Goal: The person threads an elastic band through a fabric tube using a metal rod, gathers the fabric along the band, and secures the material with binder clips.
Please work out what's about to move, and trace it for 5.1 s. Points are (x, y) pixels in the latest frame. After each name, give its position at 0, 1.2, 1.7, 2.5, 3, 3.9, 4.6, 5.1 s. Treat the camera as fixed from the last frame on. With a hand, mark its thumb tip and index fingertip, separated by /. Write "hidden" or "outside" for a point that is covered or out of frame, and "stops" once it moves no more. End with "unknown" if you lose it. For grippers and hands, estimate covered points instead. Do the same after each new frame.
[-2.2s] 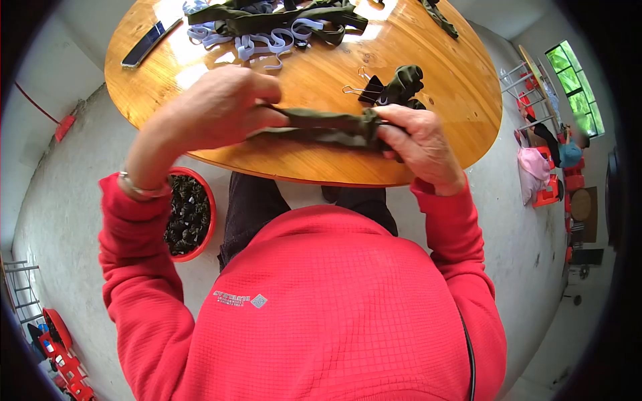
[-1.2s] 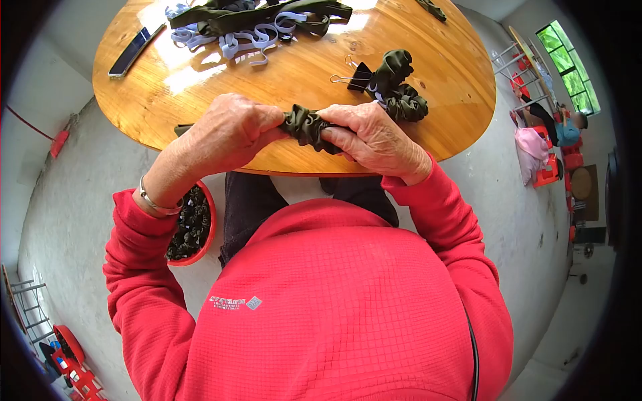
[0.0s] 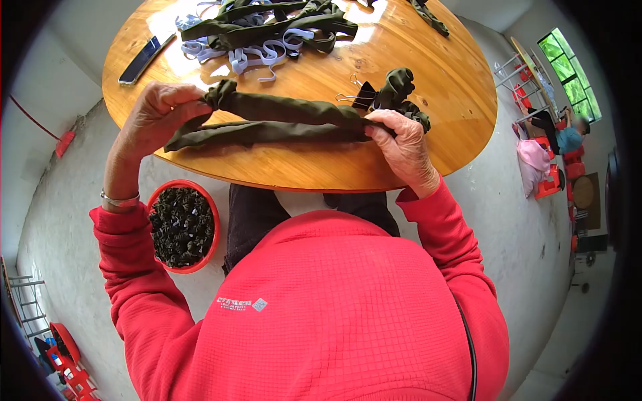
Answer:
olive green fabric tube: (296, 110) (304, 143) (311, 132) (344, 144) (336, 145) (326, 117) (333, 137) (321, 116)
left hand: (206, 110)/(209, 109) (233, 138)/(218, 136) (275, 128)/(266, 125) (289, 138)/(281, 134) (307, 151)/(306, 146) (242, 113)/(238, 114) (308, 137)/(295, 136) (240, 104)/(242, 120)
right hand: (367, 131)/(366, 122) (361, 156)/(364, 149) (337, 130)/(344, 128) (397, 143)/(400, 145) (351, 154)/(355, 149) (377, 131)/(382, 128) (345, 134)/(350, 131) (423, 120)/(427, 129)

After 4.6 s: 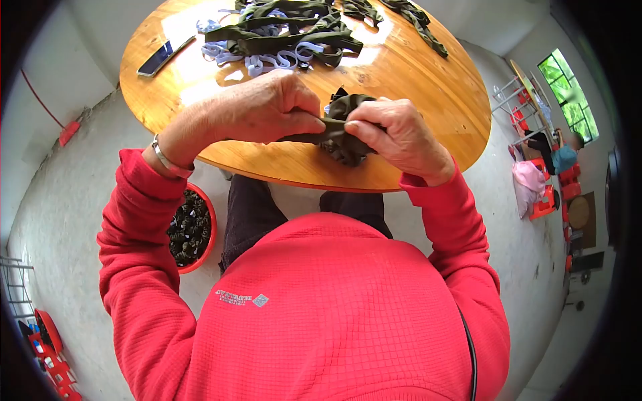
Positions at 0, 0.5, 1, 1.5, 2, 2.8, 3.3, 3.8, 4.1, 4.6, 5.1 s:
olive green fabric tube: (338, 130) (329, 112) (344, 125) (338, 128) (332, 90) (328, 107) (340, 70) (343, 91) (352, 87) (350, 94) (355, 99)
left hand: (317, 128)/(306, 127) (262, 94)/(261, 110) (291, 119)/(287, 119) (311, 128)/(302, 124) (334, 63)/(320, 68) (289, 86)/(291, 88) (307, 34)/(314, 52) (331, 62)/(329, 66) (321, 42)/(332, 59) (330, 64)/(332, 69) (328, 64)/(330, 73)
right hand: (348, 127)/(352, 126) (416, 121)/(419, 129) (387, 125)/(391, 130) (362, 129)/(366, 131) (348, 66)/(358, 65) (374, 112)/(379, 122) (387, 83)/(390, 90) (370, 84)/(375, 92) (379, 77)/(383, 85) (370, 85)/(373, 92) (385, 86)/(394, 95)

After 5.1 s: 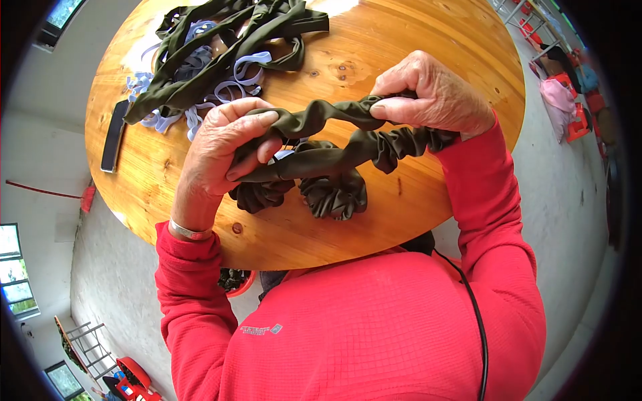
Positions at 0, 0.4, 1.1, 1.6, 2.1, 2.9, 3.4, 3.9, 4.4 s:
olive green fabric tube: (331, 157) (324, 155) (301, 151) (309, 157) (310, 175) (319, 174) (317, 168) (321, 186) (320, 187)
left hand: (268, 113)/(279, 121) (256, 110)/(268, 120) (251, 111)/(262, 123) (277, 145)/(278, 143) (261, 120)/(276, 129) (281, 136)/(289, 142) (299, 143)/(299, 140) (291, 150)/(300, 154) (296, 146)/(301, 147)
right hand: (376, 113)/(395, 116) (358, 117)/(365, 127) (335, 139)/(322, 130) (353, 140)/(337, 137) (365, 109)/(347, 102) (366, 111)/(345, 106) (332, 129)/(315, 111) (361, 129)/(364, 132) (332, 141)/(319, 123)

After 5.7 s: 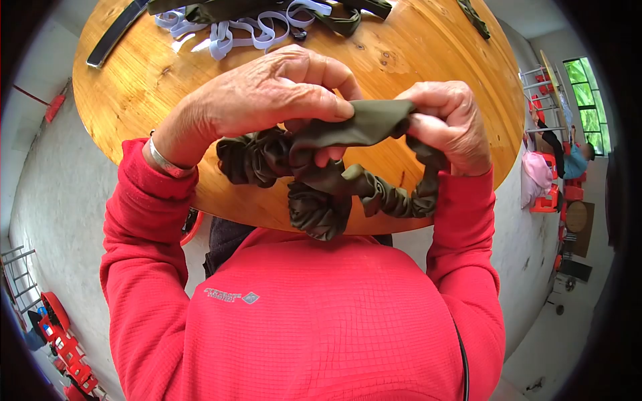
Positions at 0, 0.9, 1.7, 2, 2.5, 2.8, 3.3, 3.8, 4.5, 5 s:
olive green fabric tube: (336, 170) (332, 193) (315, 272) (309, 261) (310, 161) (296, 184) (292, 186) (292, 192) (296, 198) (298, 198)
black binder clip: hidden hidden hidden hidden hidden hidden (234, 130) (237, 133) (247, 134) (246, 135)
left hand: (351, 111)/(349, 117) (353, 162)/(356, 140) (289, 284)/(308, 252) (305, 255)/(308, 238) (284, 153)/(287, 138) (251, 195)/(285, 148) (256, 189)/(269, 176) (254, 195)/(265, 181) (261, 203)/(264, 191) (263, 203)/(274, 193)
right hand: (402, 122)/(392, 115) (369, 167)/(367, 149) (362, 274)/(364, 274) (373, 247)/(377, 248) (345, 173)/(353, 163) (347, 204)/(345, 193) (343, 199)/(333, 191) (343, 215)/(336, 202) (350, 223)/(340, 209) (344, 214)/(350, 214)

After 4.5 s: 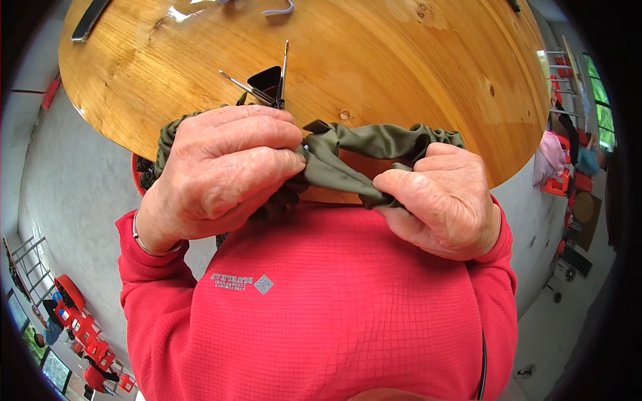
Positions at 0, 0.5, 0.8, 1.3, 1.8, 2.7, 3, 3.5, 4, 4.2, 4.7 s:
olive green fabric tube: (331, 165) (334, 165) (336, 167) (348, 175) (354, 176) (348, 193) (350, 192) (352, 190) (349, 187) (349, 185) (348, 209)
black binder clip: (266, 83) (264, 84) (268, 84) (274, 91) (279, 65) (281, 134) (278, 128) (274, 119) (257, 113) (260, 115) (289, 113)
thin metal rod: hidden hidden hidden hidden hidden hidden hidden hidden (330, 177) (324, 173) (306, 173)
left hand: (285, 172)/(292, 157) (288, 171)/(306, 160) (293, 173)/(305, 166) (313, 183)/(327, 178) (309, 184)/(361, 144) (304, 199)/(323, 190) (308, 194)/(325, 185) (307, 197)/(328, 194) (302, 199)/(320, 196) (306, 202)/(325, 199) (327, 199)/(332, 182)
right hand: (391, 195)/(386, 181) (387, 186)/(398, 189) (396, 200)/(389, 182) (390, 199)/(394, 179) (401, 190)/(390, 177) (385, 203)/(395, 197) (381, 203)/(392, 197) (380, 202)/(392, 200) (383, 195)/(384, 191) (371, 192)/(378, 189) (371, 210)/(384, 204)

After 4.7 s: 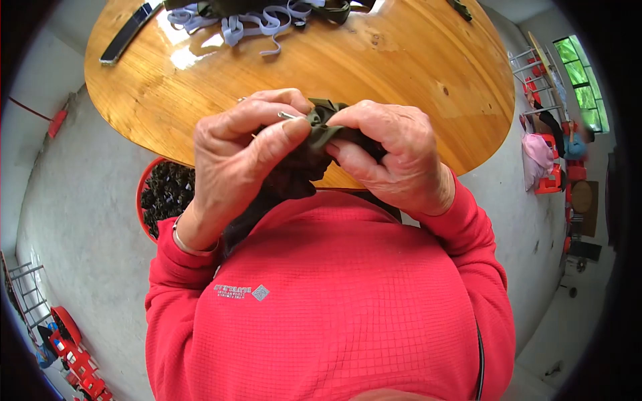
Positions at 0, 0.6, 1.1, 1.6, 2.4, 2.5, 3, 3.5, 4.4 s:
olive green fabric tube: (316, 140) (335, 135) (354, 129) (338, 100) (310, 115) (314, 107) (325, 121) (319, 136) (302, 148)
black binder clip: (280, 105) (307, 91) hidden hidden hidden hidden hidden hidden (340, 117)
thin metal rod: (289, 116) (293, 57) (268, 3) outside (222, 3) outside outside outside (170, 12)
left hand: (301, 128)/(304, 123) (226, 18)/(248, 13) outside outside outside outside outside outside outside
right hand: (333, 145)/(337, 134) (375, 129)/(384, 146) (408, 142)/(366, 105) (375, 175)/(368, 166) (347, 181)/(359, 182) (358, 134)/(358, 133) (360, 150)/(353, 154) (342, 150)/(338, 143) (327, 173)/(330, 170)

